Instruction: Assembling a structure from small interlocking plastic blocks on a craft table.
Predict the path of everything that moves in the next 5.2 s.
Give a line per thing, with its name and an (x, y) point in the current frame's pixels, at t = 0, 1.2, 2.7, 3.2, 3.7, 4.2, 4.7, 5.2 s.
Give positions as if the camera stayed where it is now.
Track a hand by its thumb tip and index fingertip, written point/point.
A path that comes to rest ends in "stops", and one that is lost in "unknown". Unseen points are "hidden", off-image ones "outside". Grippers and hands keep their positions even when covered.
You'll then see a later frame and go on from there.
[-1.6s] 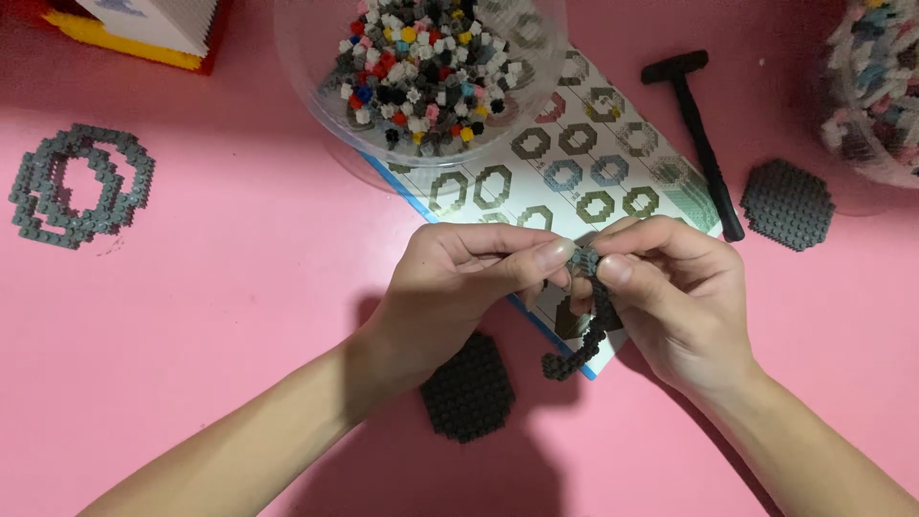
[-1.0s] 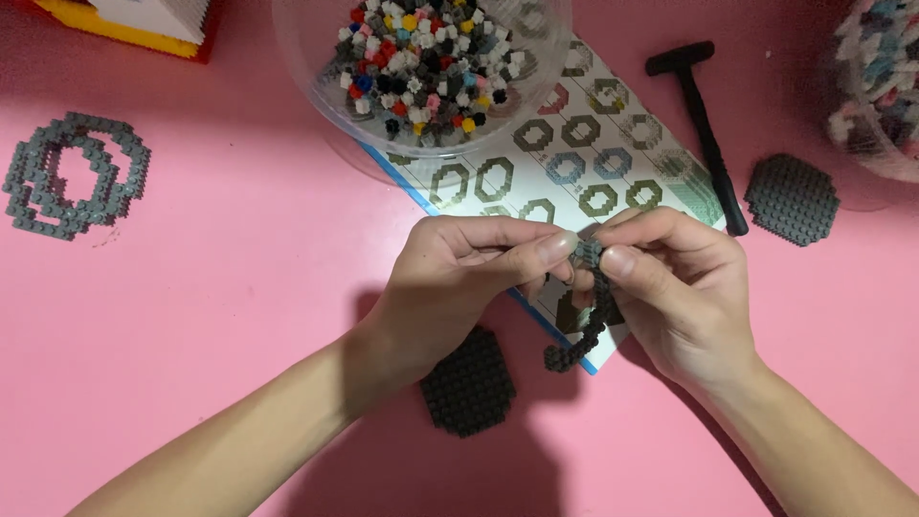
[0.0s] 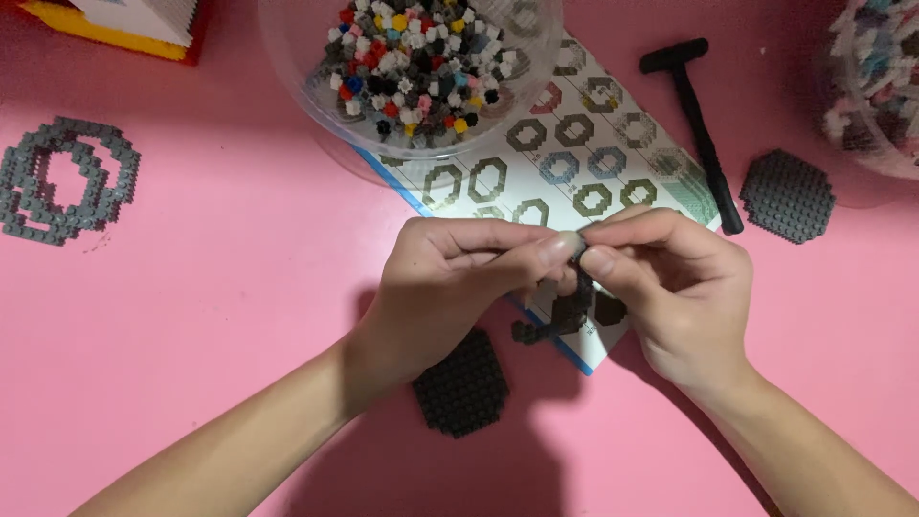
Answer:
curved gray block assembly: (577, 304) (696, 260) (604, 322) (595, 321) hidden hidden hidden hidden
left hand: (560, 253)/(573, 253) (540, 260)/(523, 254) (538, 251)/(514, 257) (529, 248)/(515, 266) (537, 258)/(560, 235) (559, 260)/(542, 251) (568, 257)/(520, 263) (569, 255)/(519, 267)
right hand: (590, 257)/(596, 240) (697, 209)/(697, 176) (593, 263)/(579, 249) (585, 263)/(572, 252) (582, 256)/(573, 255) (590, 272)/(581, 261) stops

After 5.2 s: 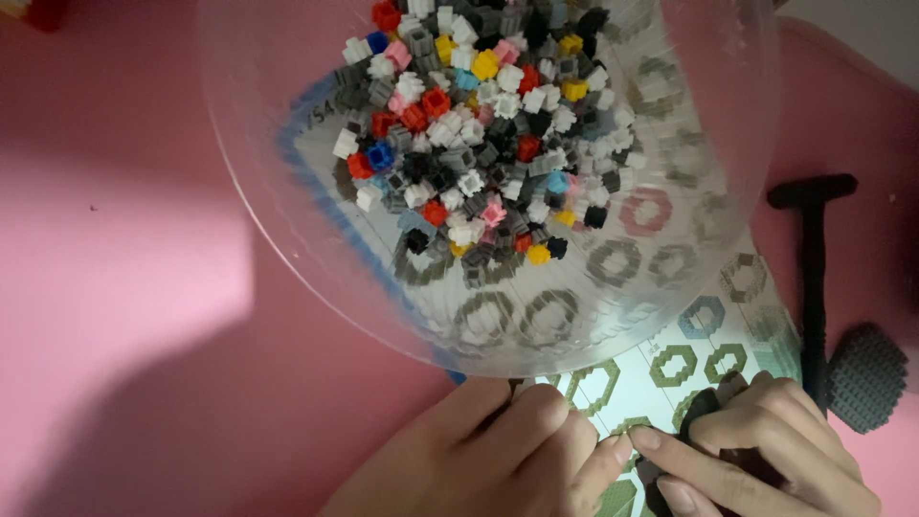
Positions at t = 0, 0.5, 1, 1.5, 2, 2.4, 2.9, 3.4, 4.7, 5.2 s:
curved gray block assembly: hidden hidden hidden outside outside outside outside outside (718, 469) (705, 480)
left hand: (637, 438)/(572, 452) (596, 452)/(585, 461) (607, 454)/(580, 466) (594, 479)/(578, 487) outside outside outside outside (663, 513)/(637, 465) outside
right hand: (658, 468)/(637, 431) (655, 451)/(633, 425) (654, 451)/(635, 426) (689, 424)/(671, 411) (784, 472)/(770, 448) (522, 181)/(511, 123) (573, 222)/(581, 162) outside outside (855, 485)/(893, 445)

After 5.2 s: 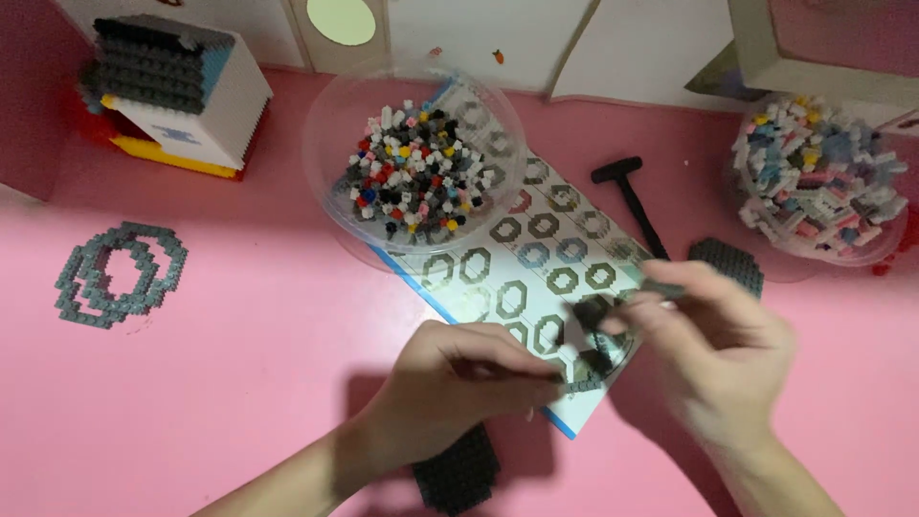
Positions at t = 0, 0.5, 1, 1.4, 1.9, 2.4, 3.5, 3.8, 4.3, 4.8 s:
curved gray block assembly: (605, 359) (588, 327) (589, 330) (586, 324) (576, 340) (571, 344) (577, 356) stops
left hand: (551, 393)/(554, 371) (547, 389)/(550, 372) (544, 389)/(551, 378) (539, 360)/(538, 361) (533, 346)/(536, 343) (545, 364)/(544, 363) (538, 346)/(536, 365) (538, 351)/(528, 377) (536, 354)/(532, 370) (531, 351)/(528, 368)
right hand: (640, 306)/(646, 277) (579, 369)/(584, 346) (567, 401)/(567, 379) (558, 371)/(570, 350) (584, 358)/(584, 322) (563, 368)/(579, 347) (547, 373)/(574, 350) (545, 374)/(571, 355) (548, 365)/(572, 356) (548, 366)/(570, 354)

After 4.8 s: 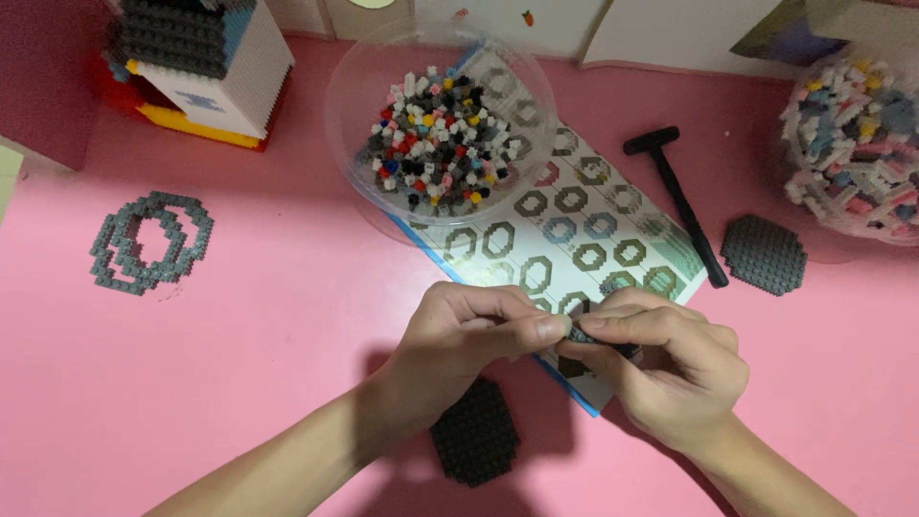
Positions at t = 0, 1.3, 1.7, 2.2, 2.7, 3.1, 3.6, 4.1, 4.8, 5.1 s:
curved gray block assembly: (596, 337) (582, 321) (585, 326) (583, 326) (581, 322) (580, 319) (581, 326) (578, 320) stops
left hand: (553, 327)/(549, 345) (548, 316)/(548, 337) (552, 318)/(559, 337) (552, 315)/(557, 335) (553, 313)/(555, 336) (552, 312)/(555, 333) (551, 321)/(555, 335) (546, 315)/(560, 332) (545, 313)/(547, 334) (548, 311)/(555, 326)
right hand: (569, 344)/(593, 332) (565, 332)/(586, 322) (567, 330)/(591, 323) (564, 332)/(593, 324) (563, 329)/(594, 324) (563, 327)/(593, 321) (570, 332)/(593, 328) (568, 324)/(591, 322) (564, 319)/(586, 317) (562, 318)/(583, 312)

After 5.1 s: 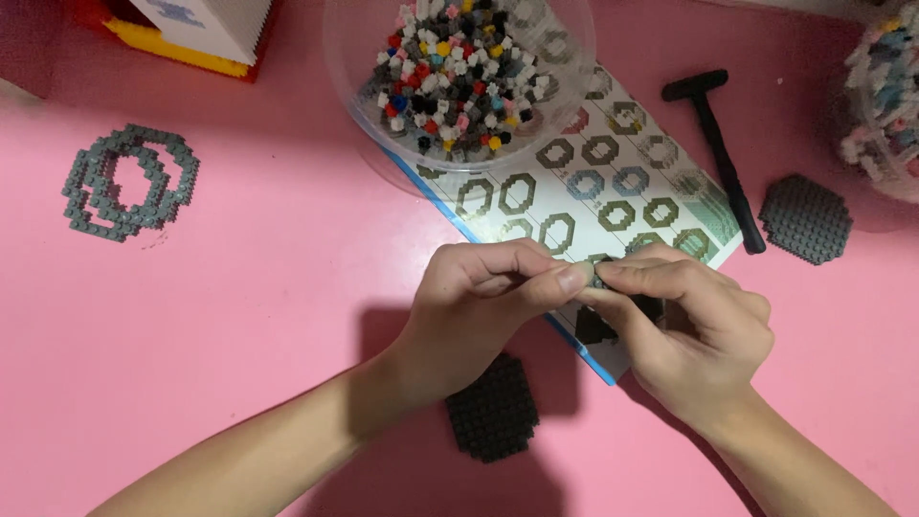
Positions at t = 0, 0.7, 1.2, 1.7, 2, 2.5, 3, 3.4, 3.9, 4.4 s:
curved gray block assembly: (606, 281) (650, 296) (657, 298) (658, 297) (666, 297) (659, 300) (655, 302) (658, 300) (667, 285) (690, 187)
small dark gray block piece: hidden (620, 351) (551, 239) (555, 237) (554, 232) (563, 242) stops
left hand: (576, 277)/(581, 293) (619, 356)/(609, 345) (551, 254)/(546, 239) (540, 244)/(543, 205) (538, 238)/(543, 223) (549, 252)/(555, 231) stops
right hand: (586, 284)/(612, 278) (688, 273)/(692, 249) (639, 271)/(650, 246) (649, 266)/(666, 253) (663, 270)/(670, 239) (667, 284)/(675, 238) (660, 292)/(670, 237) (660, 291)/(661, 242) (689, 308)/(694, 273) (785, 237)/(735, 221)

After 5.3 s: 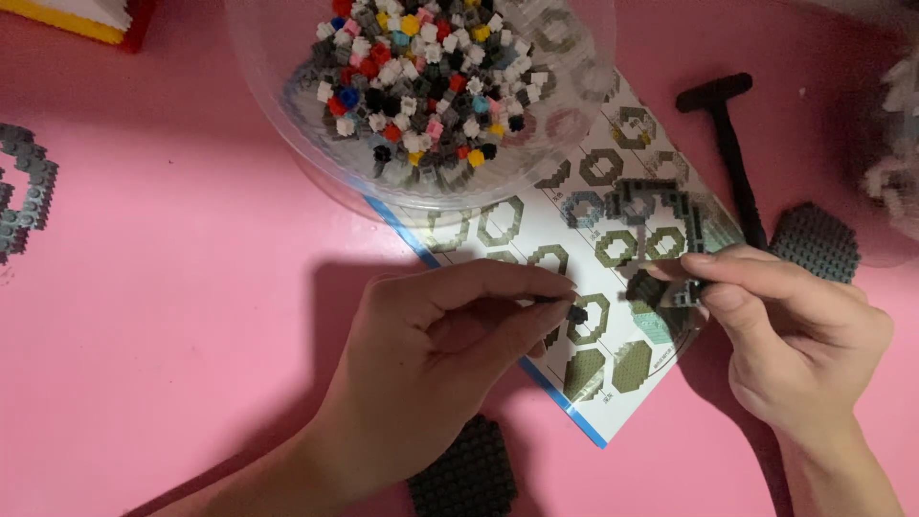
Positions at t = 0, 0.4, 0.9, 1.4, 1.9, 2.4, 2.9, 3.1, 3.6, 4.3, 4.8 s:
curved gray block assembly: (678, 205) (696, 197) (685, 222) (687, 231) (680, 259) (679, 313) (673, 310) (683, 304) (723, 394) (711, 381) (705, 377)
right hand: (713, 280)/(705, 261) (727, 278)/(720, 238) (722, 273)/(737, 238) (723, 275)/(740, 242) (727, 275)/(740, 250) (724, 295)/(737, 280) (727, 278)/(727, 281) (739, 271)/(736, 266) (738, 327)/(739, 328) (724, 325)/(721, 325) (697, 309)/(691, 280)

